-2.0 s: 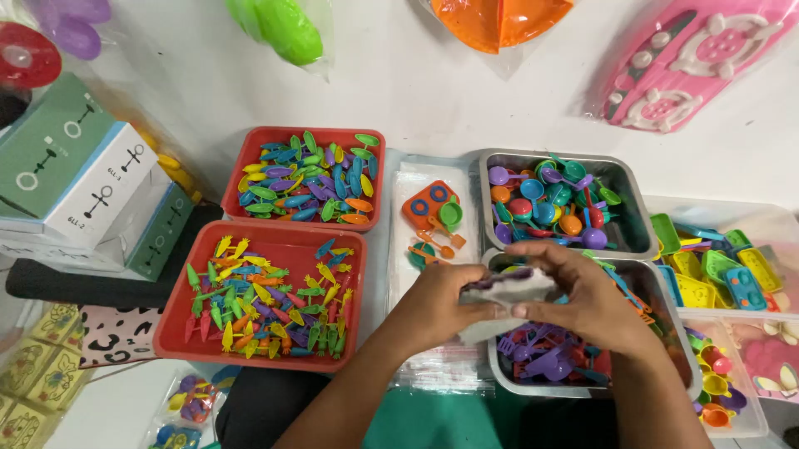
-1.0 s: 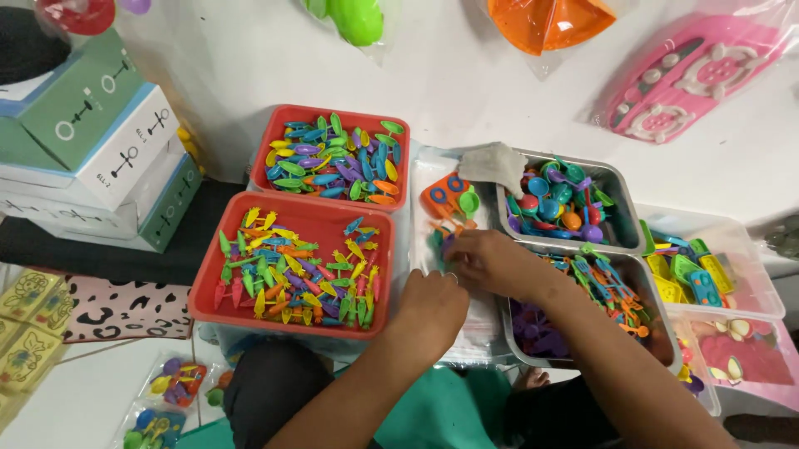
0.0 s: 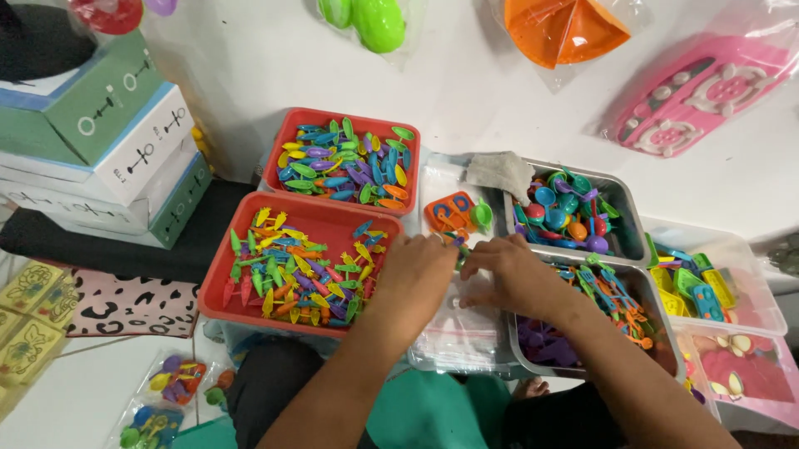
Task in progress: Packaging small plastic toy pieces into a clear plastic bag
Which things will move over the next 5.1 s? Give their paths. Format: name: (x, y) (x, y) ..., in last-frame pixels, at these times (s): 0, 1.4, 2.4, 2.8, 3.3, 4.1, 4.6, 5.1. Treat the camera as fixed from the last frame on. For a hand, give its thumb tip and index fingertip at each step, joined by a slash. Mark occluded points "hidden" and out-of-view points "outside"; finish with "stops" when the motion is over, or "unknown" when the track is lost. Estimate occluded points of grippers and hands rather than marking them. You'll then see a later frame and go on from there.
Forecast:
orange toy stove with blue burners: (449, 212) (449, 212) (449, 212) (449, 212) (446, 211) (582, 187) (556, 231) (541, 234)
clear plastic bag: (459, 297) (471, 256) (499, 257) (496, 284) (485, 288) (473, 250) (525, 277) (520, 277)
green and purple toy vegetables: (461, 253) hidden hidden (480, 239) stops
left hand: (441, 259)/(451, 265) (453, 222)/(466, 219) (518, 254)/(525, 243) (528, 288)/(538, 283) (509, 286)/(506, 289) (478, 240)/(485, 238) (532, 287)/(535, 277) (532, 282)/(532, 270)
right hand: (464, 308)/(468, 282) (475, 225)/(467, 231) (531, 263)/(551, 226) (582, 247)/(584, 227) (463, 222)/(450, 193) (592, 204)/(595, 191) (562, 254)/(581, 229) (550, 255)/(565, 215)

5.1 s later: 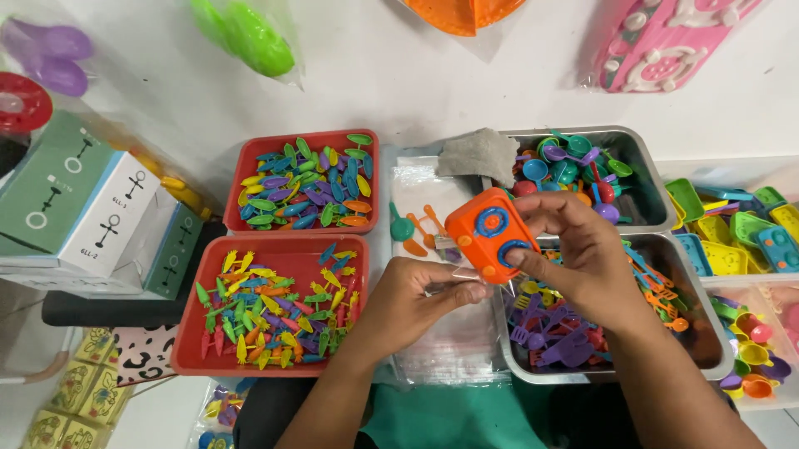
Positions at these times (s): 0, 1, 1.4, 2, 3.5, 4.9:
orange toy stove with blue burners: (492, 236) (483, 257) (479, 271) (479, 287) (487, 283) (465, 275)
clear plastic bag: (477, 289) (472, 295) (475, 297) (477, 284) (492, 271) (473, 236)
left hand: (485, 296)/(492, 278) (476, 288)/(482, 292) (477, 289)/(488, 280) (484, 290)/(468, 303) (490, 294)/(502, 278) (459, 264)/(466, 235)
right hand: (509, 257)/(519, 207) (505, 269)/(501, 232) (509, 271)/(487, 245) (477, 312)/(470, 266) (498, 274)/(491, 246) (500, 253)/(499, 248)

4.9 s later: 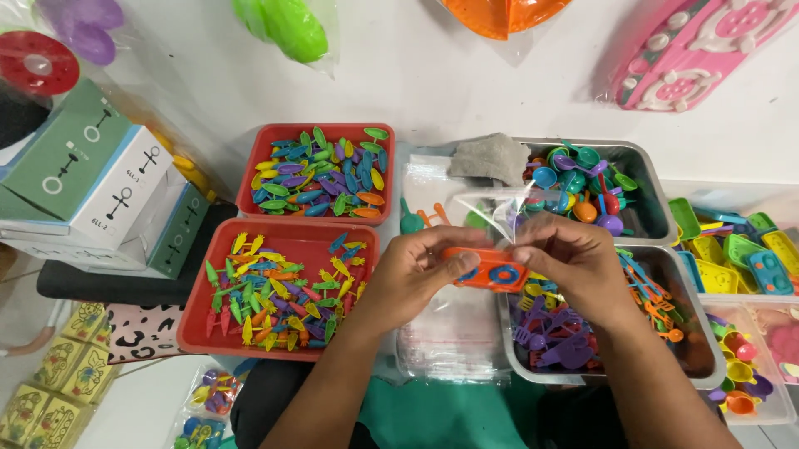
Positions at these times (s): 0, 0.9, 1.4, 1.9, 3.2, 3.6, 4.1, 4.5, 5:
orange toy stove with blue burners: (484, 269) (482, 264) (477, 266) (477, 282) (486, 258) (473, 269) (495, 252) (496, 262) (493, 265)
clear plastic bag: (491, 234) (483, 218) (477, 231) (476, 240) (497, 202) (492, 211) (507, 218) (511, 234) (505, 218)
left hand: (478, 259)/(485, 232) (479, 247)/(492, 225) (463, 256)/(471, 247) (473, 257)/(480, 259) (474, 246)/(489, 230) (472, 247)/(491, 231) (471, 251)/(481, 226) (489, 249)/(496, 232) (482, 251)/(493, 239)
right hand: (514, 253)/(512, 248) (521, 250)/(515, 236) (509, 251)/(505, 243) (508, 260)/(511, 254) (522, 246)/(523, 235) (514, 279)/(509, 230) (533, 235)/(535, 217) (526, 248)/(527, 239) (520, 256)/(520, 240)

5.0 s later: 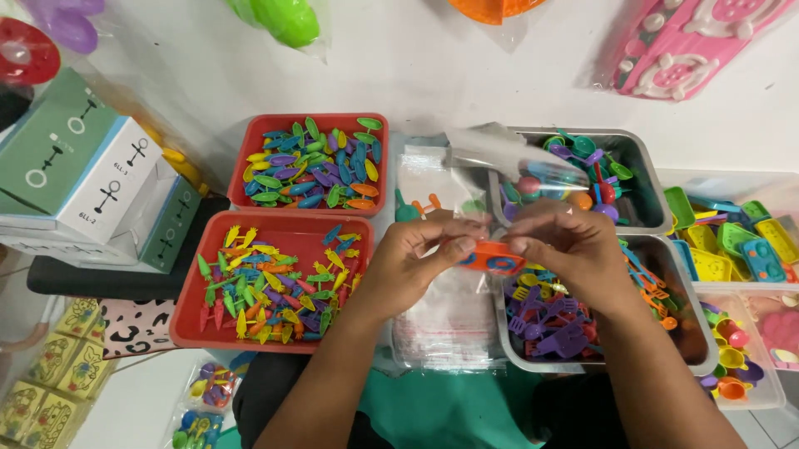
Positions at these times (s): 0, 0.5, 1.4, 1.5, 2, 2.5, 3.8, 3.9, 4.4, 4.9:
orange toy stove with blue burners: (487, 257) (487, 253) (485, 250) (483, 254) (483, 260) (449, 324) (422, 316) (421, 316) (429, 313) (437, 311)
clear plastic bag: (499, 210) (495, 212) (491, 220) (489, 225) (486, 226) (446, 245) (418, 248) (422, 244) (433, 250) (446, 257)
orange toy utensil set: (426, 205) (426, 205) hidden hidden hidden hidden (445, 190) (453, 187) (478, 221) (490, 231)
left hand: (476, 243)/(487, 231) (469, 237)/(478, 219) (476, 235)/(477, 225) (475, 237)/(477, 223) (475, 236)/(478, 212) (443, 207)/(451, 187) (404, 198)/(420, 187) (403, 199)/(418, 184) (422, 209)/(444, 201) (462, 244)/(465, 221)
right hand: (514, 248)/(514, 231) (514, 240)/(512, 227) (511, 240)/(508, 234) (510, 242)/(505, 234) (491, 263)/(489, 234) (467, 324)/(452, 301) (445, 196)/(433, 173) (468, 175)/(468, 175) (502, 223)/(508, 209) (493, 229)/(490, 211)

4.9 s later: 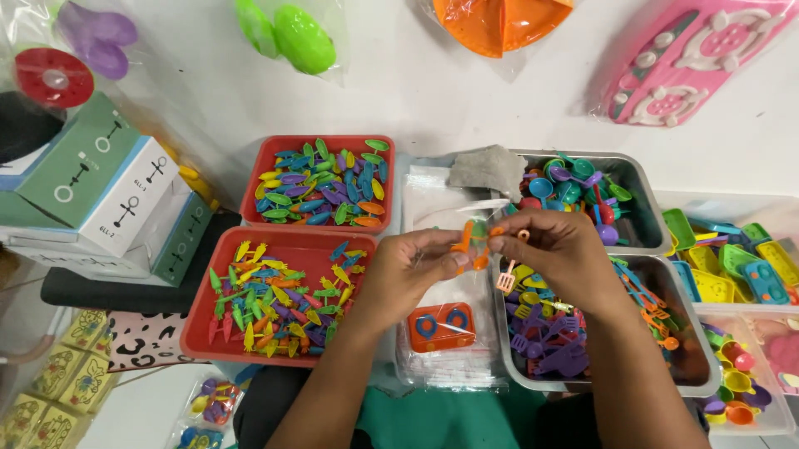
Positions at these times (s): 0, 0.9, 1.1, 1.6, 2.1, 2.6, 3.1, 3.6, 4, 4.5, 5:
orange toy stove with blue burners: (441, 327) (445, 332) (444, 332) (444, 335) (443, 337) (449, 339) (462, 300) (470, 327) (483, 326) (478, 330) (472, 297)
clear plastic bag: (449, 274) (462, 284) (465, 284) (463, 282) (461, 280) (470, 277) (501, 243) (508, 245) (527, 239) (515, 248) (511, 234)
orange toy utensil set: (492, 249) (524, 233) (524, 231) (485, 254) (468, 259) (485, 250) (506, 239) (497, 262) (516, 241) (497, 266) (495, 236)
left hand: (465, 262)/(468, 240) (486, 296)/(499, 269) (486, 292)/(498, 267) (484, 286)/(494, 267) (476, 274)/(488, 255) (477, 294)/(487, 280) (486, 313)/(499, 272) (490, 304)/(503, 297) (498, 325)/(518, 287) (495, 318)/(500, 309) (475, 262)/(467, 284)
right hand: (494, 248)/(491, 231) (539, 233)/(561, 209) (534, 229)/(554, 212) (493, 251)/(504, 233) (496, 262)/(513, 172) (502, 244)/(507, 230) (513, 232)/(519, 224) (535, 234)/(524, 208) (537, 212)/(530, 207) (525, 264)/(510, 238) (538, 216)/(530, 210)

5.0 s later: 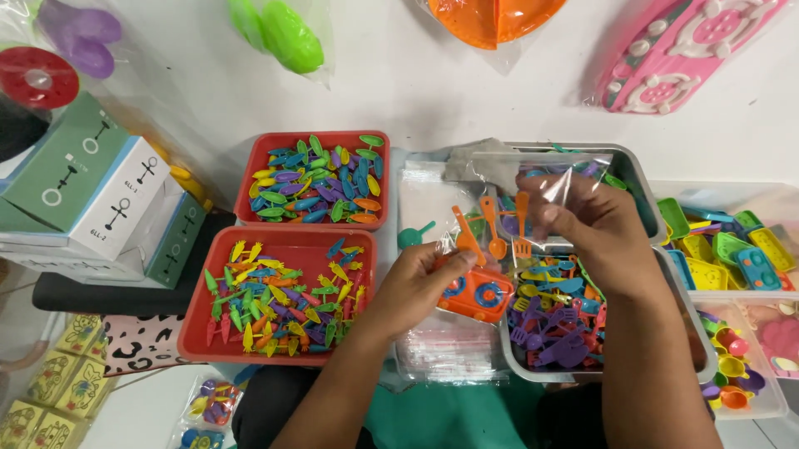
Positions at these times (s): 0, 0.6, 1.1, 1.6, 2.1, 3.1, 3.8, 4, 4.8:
orange toy stove with blue burners: (472, 292) (470, 291) (468, 281) (473, 289) (471, 280) (451, 268) (469, 265) (477, 260) (470, 281)
clear plastic bag: (509, 227) (509, 237) (508, 234) (511, 243) (511, 233) (483, 228) (488, 226) (497, 213) (508, 237)
orange toy utensil set: (493, 229) (494, 241) (490, 232) (502, 249) (500, 245) (482, 227) (486, 226) (494, 217) (506, 239)
left hand: (474, 256)/(466, 279) (488, 295)/(489, 272) (487, 285)/(479, 262) (496, 293)/(498, 268) (472, 247)/(469, 238) (461, 233)/(453, 225) (461, 226)/(453, 221) (472, 234)/(462, 214) (483, 256)/(479, 230)
right hand: (536, 209)/(528, 203) (508, 236)/(509, 225) (503, 230)/(515, 223) (502, 230)/(509, 220) (498, 234)/(508, 224) (491, 234)/(491, 213) (465, 257)/(472, 243) (467, 234)/(470, 221) (507, 229)/(504, 214)

